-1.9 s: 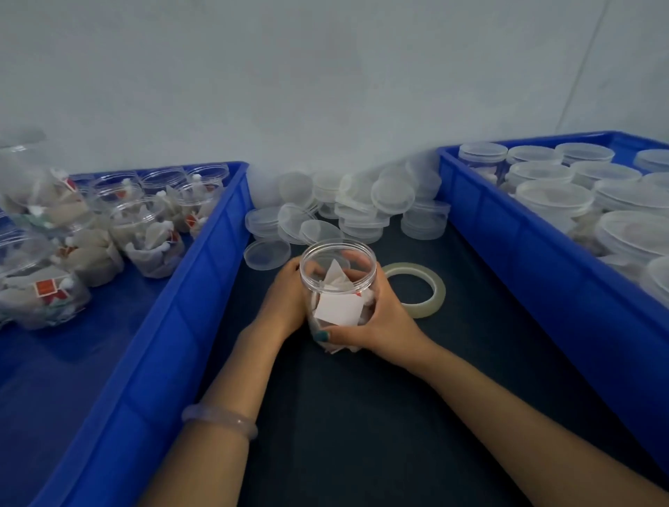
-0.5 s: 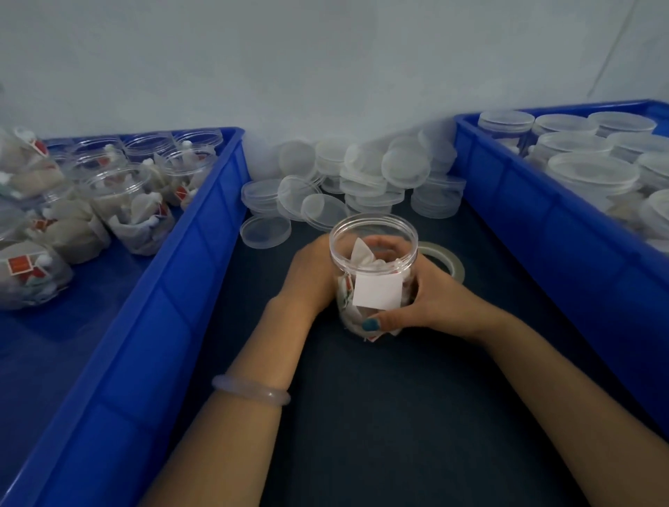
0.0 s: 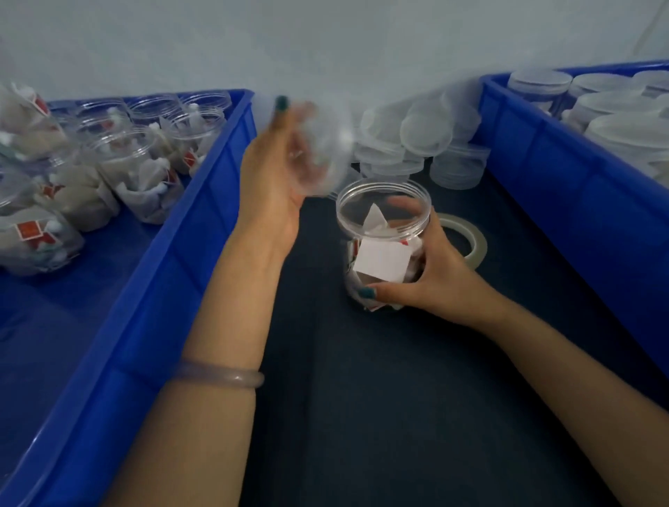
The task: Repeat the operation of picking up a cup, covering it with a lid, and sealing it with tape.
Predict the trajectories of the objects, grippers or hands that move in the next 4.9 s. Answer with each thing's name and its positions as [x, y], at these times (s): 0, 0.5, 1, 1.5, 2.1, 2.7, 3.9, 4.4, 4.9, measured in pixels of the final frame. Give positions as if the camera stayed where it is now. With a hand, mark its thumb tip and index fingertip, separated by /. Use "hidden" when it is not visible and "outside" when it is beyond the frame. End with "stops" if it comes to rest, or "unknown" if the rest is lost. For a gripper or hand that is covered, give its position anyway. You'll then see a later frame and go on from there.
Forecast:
clear plastic cup with sachets: [383, 249] [372, 250] [374, 254] [385, 260] [388, 246] [388, 246] [402, 236] stops
translucent round plastic lid: [319, 148] [383, 204] [383, 207] [384, 197] [390, 179] [382, 183] [389, 176] stops
roll of clear tape: [454, 243] [454, 243] [454, 243] [454, 243] [454, 243] [454, 243] [440, 191] [457, 147] [472, 149]
left hand: [283, 108]/[314, 112] [371, 162]/[412, 160] [424, 246]/[441, 184] [447, 184]/[365, 205] [447, 208]/[446, 158] [442, 180]/[395, 169] [434, 200]/[418, 162] [451, 147]/[424, 152] [436, 158]/[420, 176]
right hand: [366, 295]/[384, 207] [362, 294]/[391, 216] [366, 288]/[385, 222] [352, 289]/[393, 222] [379, 277]/[398, 214] [350, 283]/[388, 209] [458, 208]/[454, 207] [450, 190]/[456, 186] [455, 185]/[465, 183]

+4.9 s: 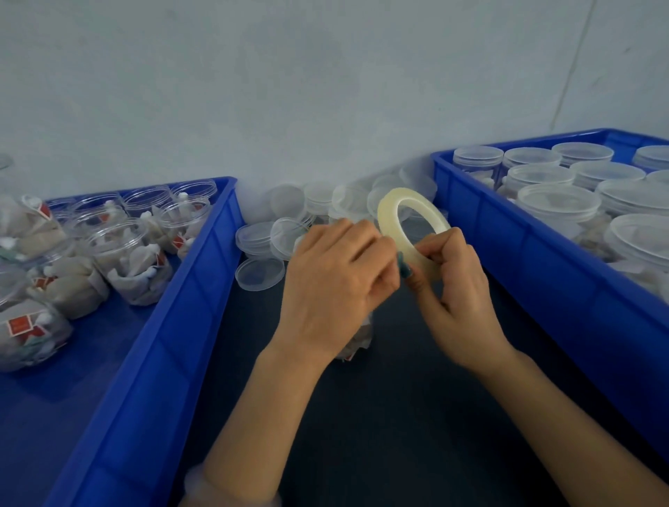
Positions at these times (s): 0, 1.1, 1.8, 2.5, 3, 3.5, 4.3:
clear plastic cup with sachets: [355, 335] [355, 335] [355, 335] [353, 313] [366, 319] [370, 323] [372, 326]
translucent round plastic lid: [341, 267] [341, 267] [341, 267] [344, 270] [352, 266] [360, 272] [363, 271]
roll of clear tape: [414, 232] [438, 236] [428, 241] [424, 239] [417, 245] [418, 237] [418, 257]
left hand: [384, 242]/[376, 255] [317, 289]/[296, 309] [299, 303]/[283, 323] [344, 303]/[317, 241] [384, 256]/[337, 221] [400, 299]/[368, 231] [411, 285]/[356, 241]
right hand: [404, 262]/[414, 257] [426, 255]/[452, 266] [402, 264]/[436, 274] [404, 258]/[430, 272] [401, 263]/[423, 275] [411, 257]/[417, 268] [414, 271]/[406, 281]

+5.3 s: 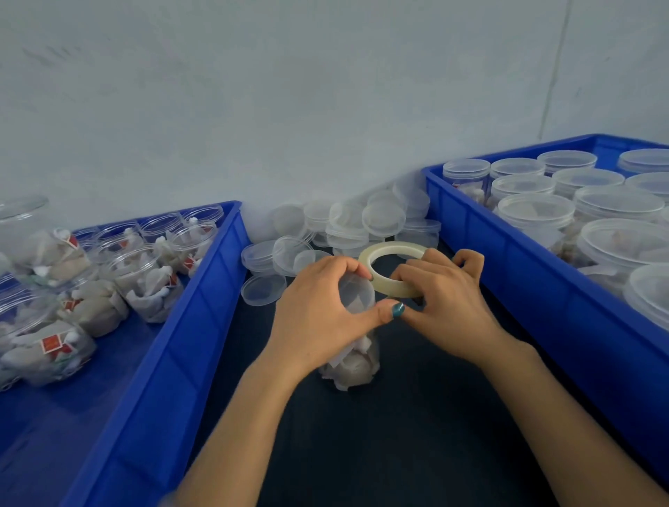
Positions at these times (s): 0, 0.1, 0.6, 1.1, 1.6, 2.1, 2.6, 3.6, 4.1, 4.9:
clear plastic cup with sachets: [350, 345] [348, 344] [345, 339] [345, 340] [344, 339] [343, 344] [345, 347] [349, 352] [347, 364] [352, 379]
translucent round plastic lid: [347, 293] [345, 293] [338, 291] [339, 296] [337, 299] [338, 299] [338, 305] [345, 308] [351, 303] [366, 312]
left hand: [402, 308]/[372, 274] [389, 309]/[366, 273] [373, 312]/[331, 268] [367, 332]/[342, 258] [343, 343]/[353, 266] [370, 327]/[343, 268] [352, 346]/[356, 273] [371, 344]/[364, 281] [383, 305]/[362, 280] [400, 315]/[381, 295]
right hand: [389, 296]/[398, 299] [388, 292]/[398, 299] [395, 280]/[411, 290] [376, 291]/[403, 294] [374, 298]/[407, 295] [393, 292]/[409, 300] [371, 293]/[406, 299] [377, 293]/[406, 296] [390, 289]/[389, 293] [365, 307]/[368, 305]

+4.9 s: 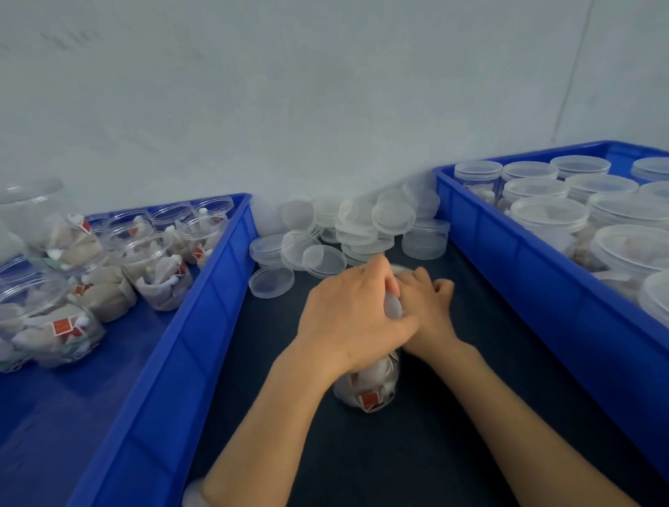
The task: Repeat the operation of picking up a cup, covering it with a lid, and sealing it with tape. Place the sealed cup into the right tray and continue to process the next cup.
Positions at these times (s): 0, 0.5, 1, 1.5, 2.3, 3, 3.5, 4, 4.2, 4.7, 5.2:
clear plastic cup with sachets: [366, 371] [365, 357] [356, 352] [575, 180] [592, 195] [548, 232] [557, 249] stops
translucent round plastic lid: [382, 306] [368, 315] [356, 311] [660, 145] [632, 144] [548, 211] [560, 220] stops
roll of clear tape: [401, 276] [406, 295] [397, 306] stops
clear plastic cup with sachets: [54, 322] [54, 322] [54, 322] [54, 322] [54, 322] [54, 322] [54, 322] [57, 323] [42, 335] [92, 254] [338, 318]
left hand: [413, 312]/[395, 291] [385, 276]/[381, 280] [328, 292]/[356, 296] [355, 325]/[371, 323] [359, 329]/[375, 329] [365, 336]/[380, 337] [160, 354]/[140, 320] [21, 363]/[0, 325] [34, 358]/outside [83, 267]/[41, 276] [288, 291]/[290, 273]
right hand: [374, 303]/[377, 302] [386, 303]/[366, 302] [342, 354]/[357, 279] outside/[621, 136] [573, 128]/outside [519, 216]/[585, 212] [408, 274]/[410, 255] [31, 428]/[73, 363] [23, 440]/[71, 343] [22, 377]/[114, 238] [307, 339]/[342, 265]

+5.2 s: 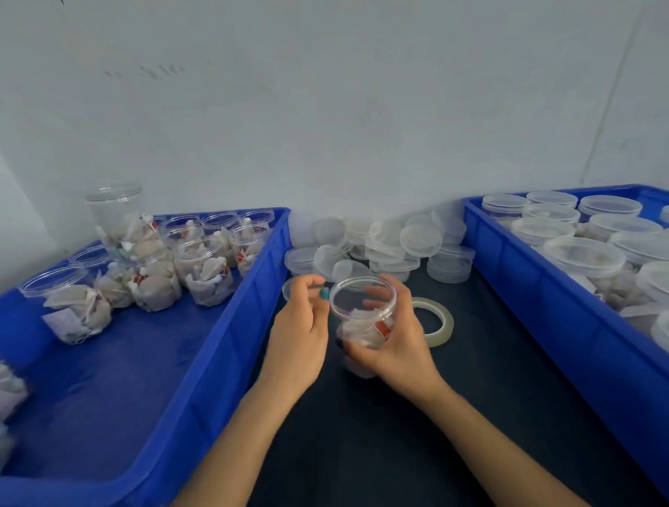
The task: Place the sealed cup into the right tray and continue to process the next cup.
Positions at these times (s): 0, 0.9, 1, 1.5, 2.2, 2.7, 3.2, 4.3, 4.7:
roll of clear tape: [424, 322] [424, 322] [424, 322] [424, 322] [424, 322] [424, 322] [424, 322] [415, 286] [421, 269]
clear plastic cup with sachets: [365, 326] [371, 327] [371, 328] [363, 330] [379, 330] [367, 347] [391, 359] [373, 328] [373, 328]
translucent round plastic lid: [296, 289] [321, 266] [334, 280] [359, 300] [376, 286] [356, 294] [363, 302] [372, 292] [372, 292]
left hand: [325, 295]/[328, 280] [288, 238]/[306, 246] [321, 246]/[334, 253] [353, 266]/[367, 257] [398, 280]/[403, 265] [383, 289]/[392, 277] [364, 295]/[387, 279] [404, 312]/[384, 268] [405, 291]/[397, 245]
right hand: [339, 340]/[374, 277] [353, 362]/[377, 298] [353, 363]/[377, 300] [336, 368]/[369, 294] [347, 354]/[381, 294] [353, 355]/[363, 315] [394, 305]/[334, 324] [429, 297]/[428, 300] [424, 297]/[423, 275]

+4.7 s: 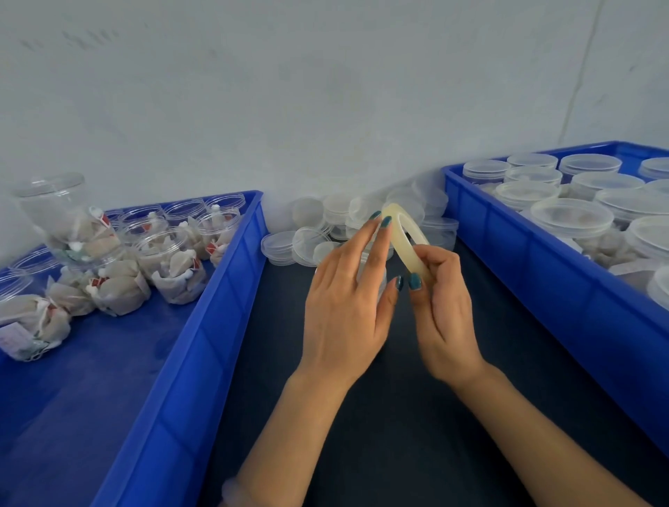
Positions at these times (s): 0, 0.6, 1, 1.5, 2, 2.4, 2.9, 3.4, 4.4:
roll of clear tape: [408, 245] [411, 246] [435, 238] [419, 247] [442, 255] [433, 258] [428, 255] [426, 258] [419, 265]
left hand: [392, 270]/[380, 220] [368, 246]/[364, 247] [386, 256]/[356, 236] [370, 274]/[360, 282] [322, 320]/[318, 323] [313, 310]/[310, 314] [381, 329]/[328, 255] [304, 271]/[317, 262] [388, 315]/[379, 226]
right hand: [413, 274]/[410, 251] [405, 285]/[401, 264] [421, 273]/[424, 251] [412, 277]/[412, 266] [423, 272]/[447, 279] [414, 270]/[440, 281] [407, 269]/[432, 274] [408, 271]/[429, 276] [406, 274]/[415, 299]

